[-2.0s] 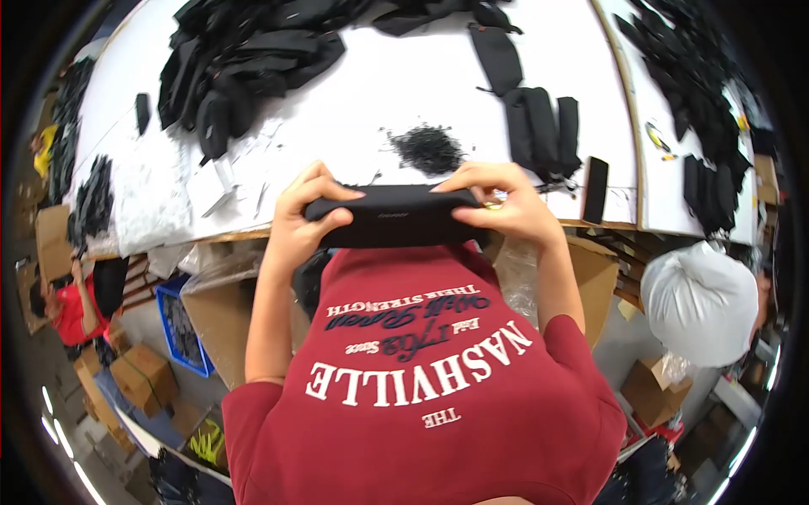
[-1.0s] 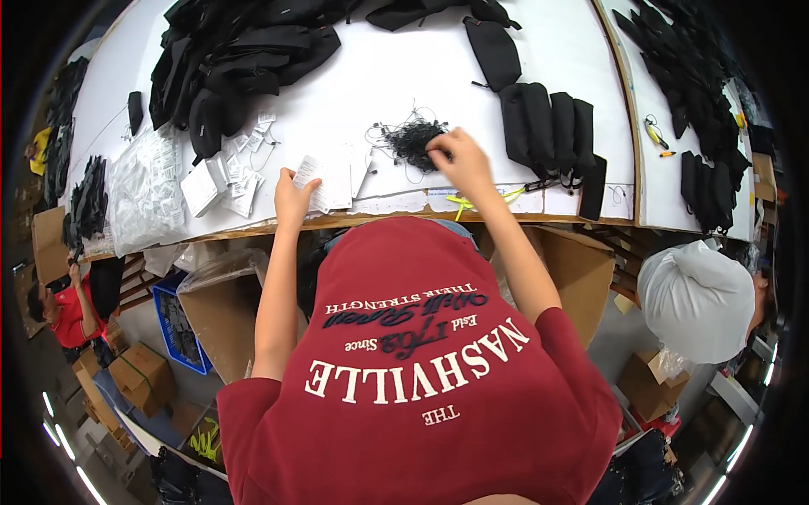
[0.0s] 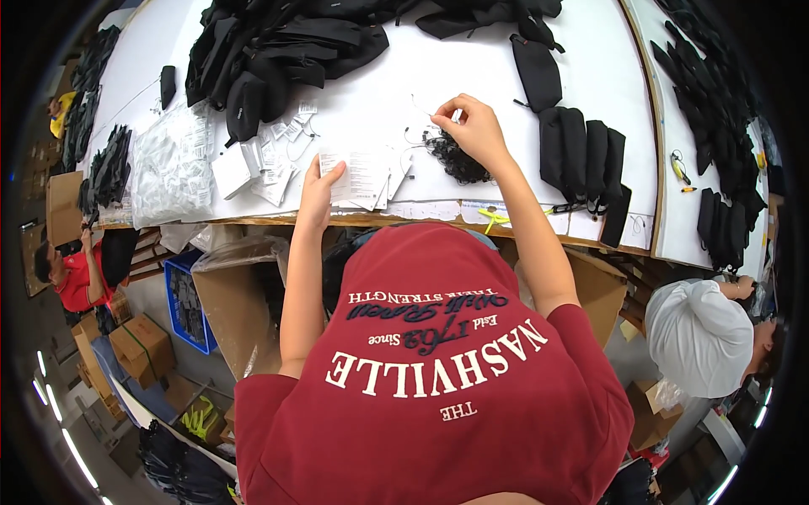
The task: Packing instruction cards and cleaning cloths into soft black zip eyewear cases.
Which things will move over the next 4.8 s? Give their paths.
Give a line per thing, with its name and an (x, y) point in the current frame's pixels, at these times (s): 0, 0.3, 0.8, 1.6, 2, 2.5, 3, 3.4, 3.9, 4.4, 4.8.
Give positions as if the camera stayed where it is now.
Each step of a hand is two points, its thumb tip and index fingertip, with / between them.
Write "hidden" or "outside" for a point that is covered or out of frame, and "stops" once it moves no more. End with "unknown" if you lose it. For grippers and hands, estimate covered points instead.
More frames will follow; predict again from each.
black zip eyewear case: hidden hidden hidden hidden hidden hidden hidden hidden (395, 136) (390, 136) (383, 149)
black and white card tag: (341, 174) (365, 175) (355, 165) (387, 170) (398, 196) (415, 204) (426, 112) (447, 127) (463, 121) (460, 160) (464, 189)
thin black tag string: (426, 115) (436, 124) (428, 133) (412, 150) (415, 166) (417, 162) (433, 122) (453, 122) (477, 123) (470, 153) (446, 165)
left hand: (342, 161)/(338, 150) (364, 159)/(362, 146) (379, 165)/(355, 155) (403, 164)/(396, 159) (389, 164)/(402, 173) (414, 172)/(411, 175) (305, 57)/(314, 80) (327, 52)/(303, 67) (356, 135)/(394, 111) (420, 154)/(425, 122) (414, 175)/(420, 145)
right hand: (435, 120)/(441, 119) (444, 122)/(451, 121) (419, 113)/(427, 112) (416, 162)/(419, 161) (419, 174)/(423, 168) (416, 167)/(424, 172) (439, 126)/(443, 130) (457, 139)/(458, 141) (481, 130)/(481, 129) (473, 156)/(473, 159) (451, 165)/(452, 167)

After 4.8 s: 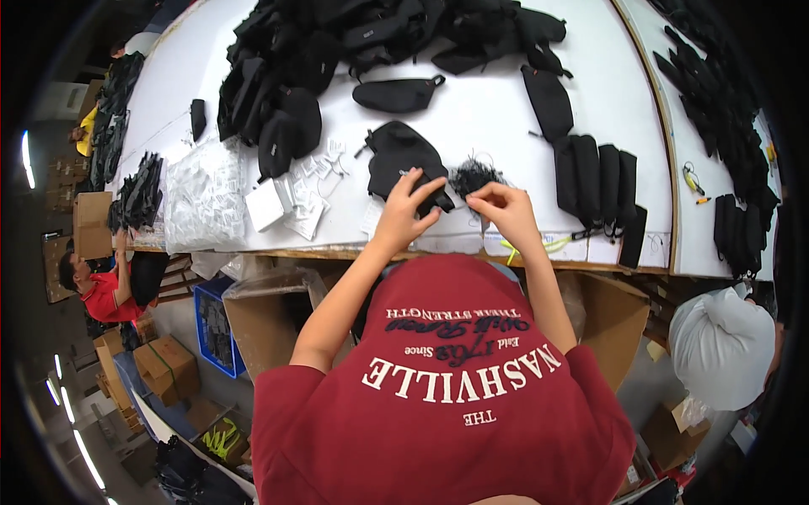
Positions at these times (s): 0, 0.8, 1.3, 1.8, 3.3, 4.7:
black zip eyewear case: (407, 186) (408, 199) (408, 199) (408, 199) (420, 214) (402, 246)
black and white card tag: (484, 221) (446, 229) (442, 242) (444, 243) (458, 237) (483, 234)
thin black tag string: (466, 199) (436, 219) (448, 228) (449, 231) hidden hidden
left hand: (438, 210)/(442, 181) (395, 219)/(395, 213) (439, 235)/(437, 235) (440, 237)/(437, 239) (414, 232)/(410, 209) (390, 259)/(373, 256)
right hand: (471, 199)/(472, 201) (466, 217)/(466, 209) (459, 229)/(459, 223) (456, 234)/(455, 228) (445, 202)/(446, 198) (491, 252)/(484, 247)

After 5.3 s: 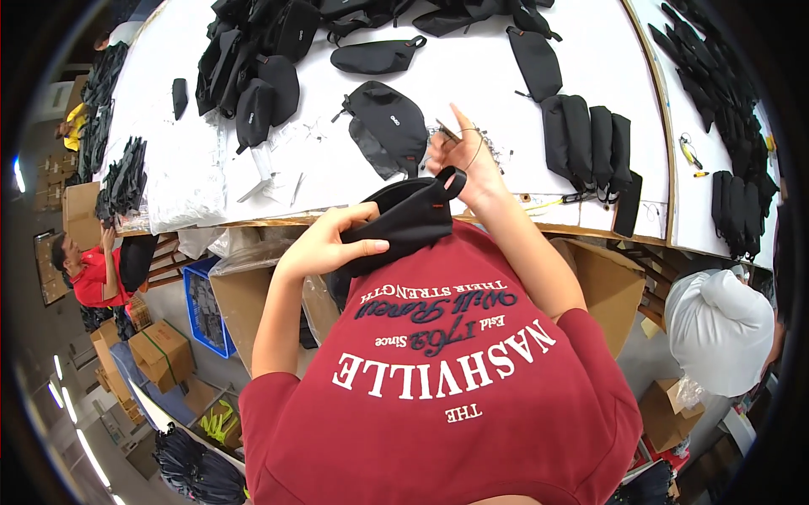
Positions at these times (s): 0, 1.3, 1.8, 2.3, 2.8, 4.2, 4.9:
black zip eyewear case: (399, 218) (392, 189) (399, 137) (372, 136) (398, 188) (400, 166) (490, 160)
small white sachet: hidden (303, 123) (410, 130) hidden hidden hidden hidden
left hand: (387, 247)/(367, 238) (314, 113)/(306, 114) (383, 127)/(380, 113) (320, 115)/(320, 106) (363, 102)/(389, 99) (372, 173)/(350, 146) (381, 154)/(384, 144)
right hand: (457, 111)/(441, 105) (428, 204)/(434, 192) (440, 165)/(440, 155) (459, 145)/(458, 126) (455, 119)/(447, 91) (470, 150)/(447, 149) (539, 161)/(542, 148)

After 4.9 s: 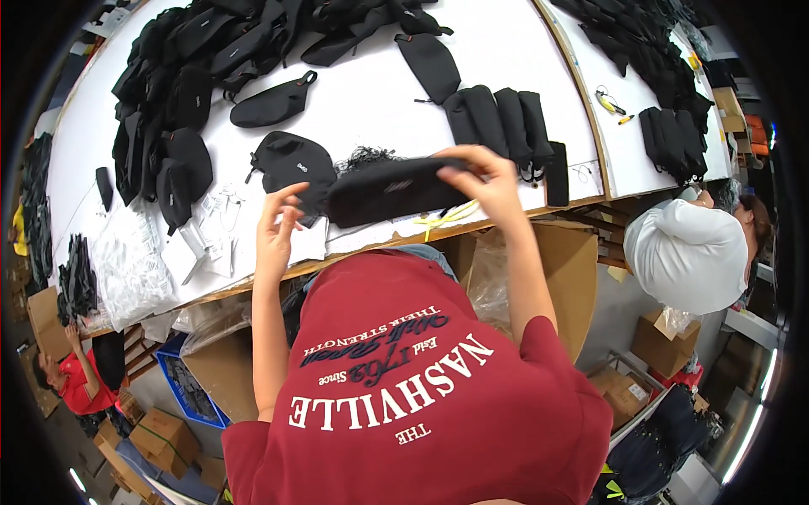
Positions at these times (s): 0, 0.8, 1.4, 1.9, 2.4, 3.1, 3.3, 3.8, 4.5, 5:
black zip eyewear case: (397, 191) (463, 136) stops
black and white card tag: hidden (272, 237) (249, 247) (263, 239) (291, 213) (343, 217) (341, 214) (347, 219) (350, 259) (343, 266)
thin black tag string: hidden hidden (417, 160) (402, 133) (408, 119) (366, 185) (363, 187) (362, 194) (356, 221) (352, 225)
left hand: (296, 210)/(298, 196) (271, 235)/(257, 239) (234, 237)/(228, 227) (263, 214)/(255, 215) (308, 211)/(297, 198) (354, 209)/(344, 204) (353, 213)/(345, 207) (354, 217)/(347, 214) (345, 229)/(351, 226) (344, 231)/(344, 232)
right hand: (452, 171)/(452, 157) (431, 157)/(434, 155) (419, 158)/(424, 154) (407, 115)/(409, 106) (419, 94)/(420, 76) (370, 194)/(372, 167) (366, 200)/(369, 174) (364, 202)/(364, 184) (358, 228)/(360, 220) (356, 222)/(358, 225)

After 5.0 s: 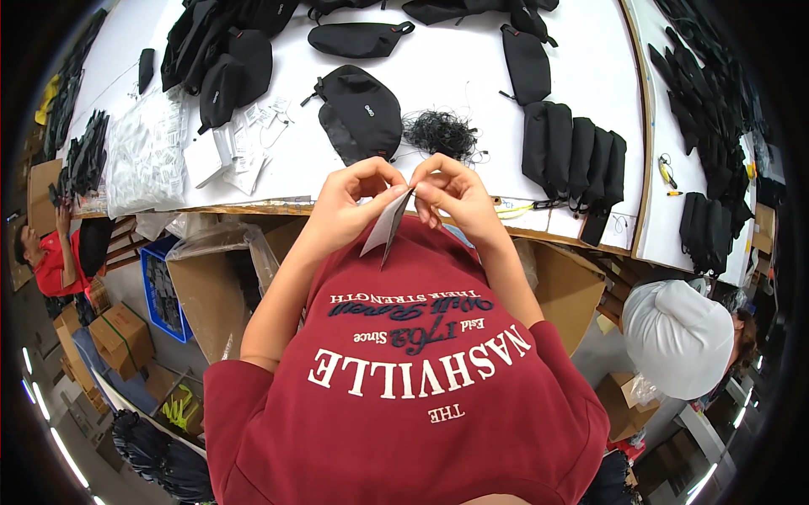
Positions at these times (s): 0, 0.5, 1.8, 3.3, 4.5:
black zip eyewear case: (364, 120) (364, 120) (382, 124) (404, 139) (392, 132)
black and white card tag: (388, 225) (396, 244) hidden (445, 201) (430, 211)
thin black tag string: (412, 187) (407, 192) (413, 171) (419, 171) (411, 184)
left hand: (402, 190)/(400, 191) (399, 190)/(400, 191) (388, 163)/(399, 157) (397, 167)/(399, 126) (406, 192)/(405, 146)
right hand: (418, 186)/(418, 190) (415, 196)/(413, 195) (420, 178)/(424, 175) (437, 162)/(435, 155) (418, 182)/(413, 189)

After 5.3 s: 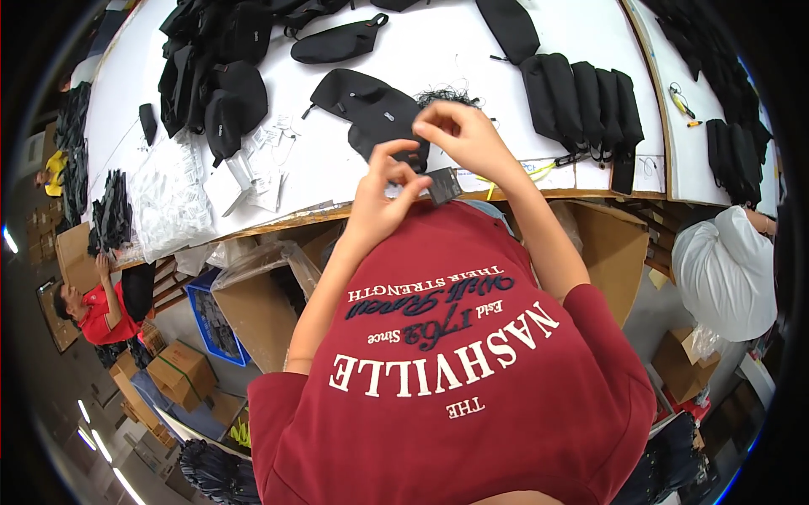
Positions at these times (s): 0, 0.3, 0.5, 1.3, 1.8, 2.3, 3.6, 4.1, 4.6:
black zip eyewear case: (386, 122) (379, 133) (400, 121) (409, 174) (406, 182) (406, 183) (398, 177) (424, 181) (426, 178)
black and white card tag: (442, 186) (442, 186) (459, 189) hidden hidden hidden (524, 84) (480, 75) (467, 65)
left hand: (428, 183)/(415, 150) (443, 204)/(434, 189) (401, 179)/(394, 162) (396, 202)/(407, 184) (391, 206)/(407, 187) (395, 208)/(404, 193) (384, 192)/(372, 186) (408, 206)/(398, 195) (412, 199)/(406, 186)
right hand: (415, 136)/(416, 132) (391, 148)/(397, 123) (413, 122)/(420, 117) (439, 163)/(442, 158) (438, 171)/(439, 169) (438, 171)/(436, 167) (539, 85)/(525, 98) (484, 72)/(472, 94) (480, 61)/(480, 94)

